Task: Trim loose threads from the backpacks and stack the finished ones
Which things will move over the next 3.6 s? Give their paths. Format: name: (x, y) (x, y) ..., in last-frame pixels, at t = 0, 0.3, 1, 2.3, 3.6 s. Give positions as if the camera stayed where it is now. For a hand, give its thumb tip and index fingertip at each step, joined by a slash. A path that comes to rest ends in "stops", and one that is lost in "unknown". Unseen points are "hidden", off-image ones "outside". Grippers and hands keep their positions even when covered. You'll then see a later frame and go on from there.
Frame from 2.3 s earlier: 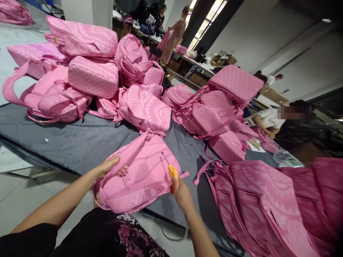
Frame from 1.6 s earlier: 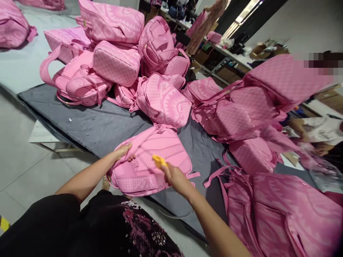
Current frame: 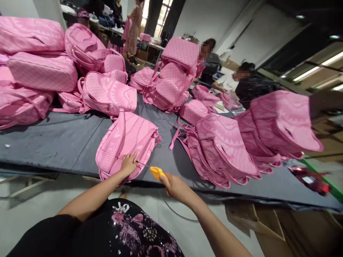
pink patterned backpack: (126, 145) (124, 148) (125, 145) (130, 146) (118, 139)
yellow-handled thread trimming tool: (156, 172) (146, 191) (135, 181) (130, 201) (138, 198)
left hand: (135, 161)/(135, 154) (102, 149)/(103, 149) (106, 146)/(111, 144) (120, 169)/(120, 153) (117, 193)/(122, 179)
right hand: (162, 172)/(162, 178) (147, 196)/(149, 199) (135, 187)/(137, 188) (132, 206)/(131, 210) (138, 204)/(135, 207)

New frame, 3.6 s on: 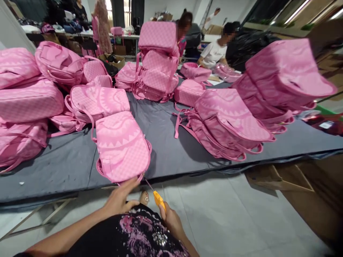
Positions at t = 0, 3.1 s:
pink patterned backpack: (122, 148) (143, 150)
yellow-handled thread trimming tool: (159, 199) (153, 174)
left hand: (137, 201)/(138, 186) (164, 159)/(157, 158)
right hand: (160, 205)/(158, 209) (154, 175)/(154, 183)

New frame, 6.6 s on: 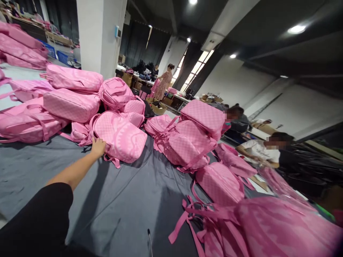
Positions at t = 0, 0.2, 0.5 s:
pink patterned backpack: (120, 137) (116, 128) (112, 139)
left hand: (112, 146)/(109, 141) (113, 143)/(111, 141) (137, 161)/(132, 163)

